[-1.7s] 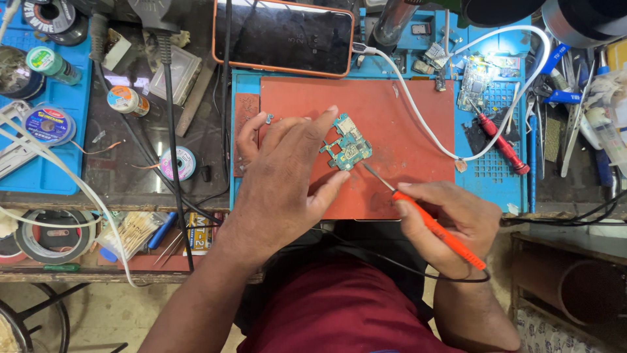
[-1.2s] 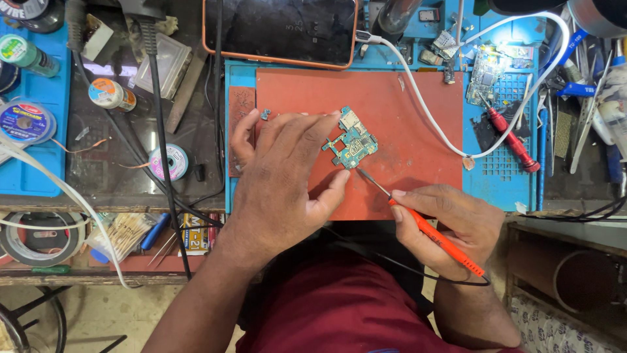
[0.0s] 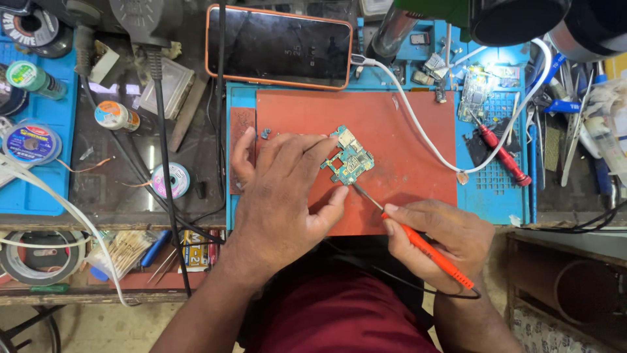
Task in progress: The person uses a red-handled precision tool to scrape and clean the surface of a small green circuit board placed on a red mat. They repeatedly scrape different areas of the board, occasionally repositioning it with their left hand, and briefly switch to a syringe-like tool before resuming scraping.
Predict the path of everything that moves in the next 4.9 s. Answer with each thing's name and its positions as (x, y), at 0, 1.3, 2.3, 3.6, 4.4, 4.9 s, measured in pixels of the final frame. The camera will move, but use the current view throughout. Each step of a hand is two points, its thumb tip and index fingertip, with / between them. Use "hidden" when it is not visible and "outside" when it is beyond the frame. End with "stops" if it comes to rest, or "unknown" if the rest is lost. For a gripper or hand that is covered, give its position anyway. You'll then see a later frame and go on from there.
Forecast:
small green circuit board: (350, 158) (350, 159) (347, 172) stops
left hand: (342, 192)/(334, 139) (344, 193)/(335, 135) (348, 197)/(343, 152) (351, 196)/(346, 152) (352, 195)/(346, 151) (352, 195)/(339, 132)
right hand: (388, 221)/(392, 203) (402, 219)/(408, 203) (389, 211)/(397, 197) stops

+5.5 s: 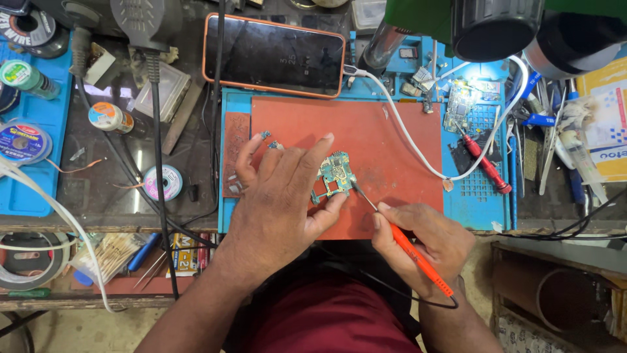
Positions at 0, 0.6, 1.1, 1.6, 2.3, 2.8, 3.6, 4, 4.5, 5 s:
red-handled soldering iron: (407, 245) (420, 234) (420, 231) (420, 228) (422, 226) (408, 230) (428, 222) (405, 226) (401, 228) (397, 228)
left hand: (340, 199)/(328, 137) (348, 213)/(326, 140) (339, 209)/(332, 135) (341, 210)/(334, 136) (341, 208)/(334, 136) (338, 209)/(332, 143) (347, 216)/(330, 132) (340, 218)/(328, 140) (346, 224)/(332, 146) (348, 224)/(331, 147)
right hand: (377, 215)/(384, 204) (383, 220)/(399, 202) (383, 202)/(393, 199) (381, 202)/(394, 199) (385, 198)/(395, 190) (374, 207)/(385, 199) (397, 192)/(402, 184) (370, 195)/(377, 187) (365, 198)/(372, 184) (365, 198)/(372, 184)

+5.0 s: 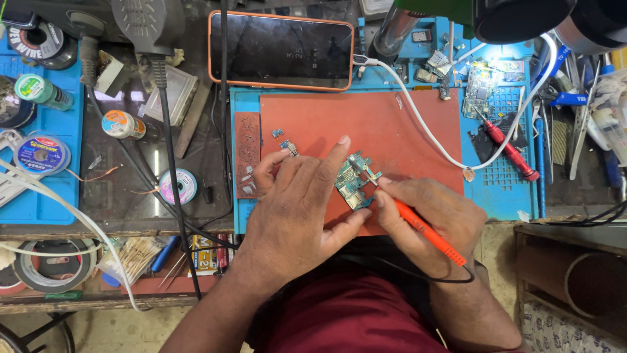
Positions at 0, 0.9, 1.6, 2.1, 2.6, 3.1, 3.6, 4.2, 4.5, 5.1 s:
red-handled soldering iron: (415, 222) (419, 217) (419, 220) (438, 219) (414, 231) (409, 232) (409, 229) (425, 225) (441, 213) (450, 219)
small green circuit board: (355, 180) (356, 180) (357, 179) (361, 169) (361, 170) (363, 168) (363, 169) (363, 166) (359, 169) (371, 166)
left hand: (364, 219)/(343, 141) (364, 219)/(345, 142) (366, 220)/(344, 142) (370, 196)/(344, 109) (357, 205)/(321, 126) (360, 205)/(323, 126) (360, 205)/(320, 126) (361, 204)/(322, 128) (356, 208)/(334, 130) (339, 186)/(378, 114)
right hand: (381, 191)/(388, 177) (382, 191)/(389, 177) (385, 195)/(389, 179) (403, 187)/(407, 179) (377, 203)/(381, 191) (373, 203)/(379, 191) (372, 199)/(379, 187) (389, 196)/(394, 186) (402, 198)/(410, 182) (421, 192)/(420, 185)

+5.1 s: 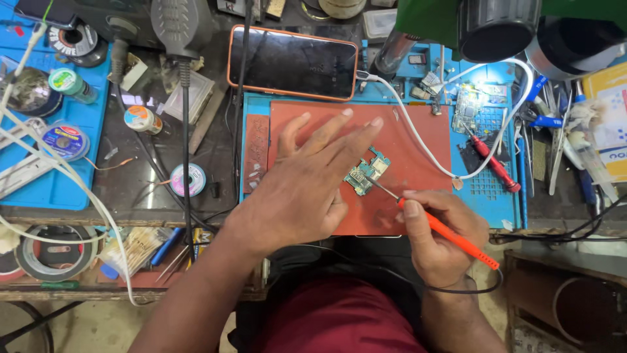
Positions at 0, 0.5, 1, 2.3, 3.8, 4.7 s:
red-handled soldering iron: (438, 227) (429, 234) (425, 243) (422, 242) (415, 246) (416, 240)
small green circuit board: (366, 172) (355, 162) stops
left hand: (336, 190)/(374, 124) (352, 196)/(335, 118) (346, 198)/(338, 140) (350, 198)/(350, 153) (352, 199)/(350, 150) (351, 197)/(349, 148)
right hand: (412, 201)/(411, 194) (397, 205)/(402, 198) (386, 214)/(393, 206) (388, 210)/(395, 203) (382, 217)/(390, 206) (385, 212)/(392, 201)

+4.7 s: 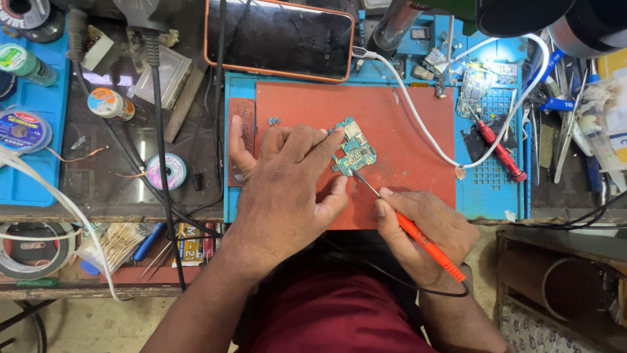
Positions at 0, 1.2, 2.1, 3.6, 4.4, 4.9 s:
red-handled soldering iron: (412, 230) (412, 232) (416, 223) (412, 234) (564, 191) (614, 194)
left hand: (343, 185)/(341, 132) (344, 186)/(341, 136) (343, 181)/(338, 110) (342, 186)/(332, 121) (325, 188)/(320, 125) (334, 185)/(328, 124)
right hand: (379, 201)/(387, 189) (377, 206)/(384, 195) (378, 199)/(395, 181) (378, 208)/(385, 195) (554, 168)/(559, 160) (607, 183)/(622, 172)

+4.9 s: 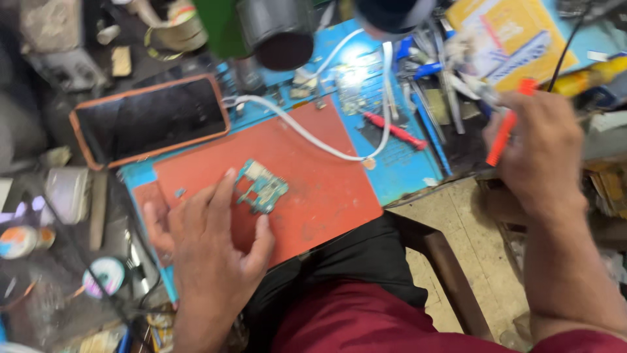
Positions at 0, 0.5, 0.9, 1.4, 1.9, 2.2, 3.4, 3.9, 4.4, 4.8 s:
red-handled soldering iron: (509, 123) (426, 198) (397, 196) (397, 197) (491, 177) (508, 128) (346, 239) (350, 233) stops
clear plastic syringe: (487, 96) (356, 196) (336, 198) (336, 197) (425, 144) (447, 82) (423, 96) stops
right hand: (500, 115)/(505, 102) (404, 193)/(416, 187) (368, 190)/(381, 188) (370, 187)/(382, 187) (449, 163)/(481, 162) (477, 119)/(491, 110) (317, 224)/(314, 214) (318, 222)/(316, 209) stops

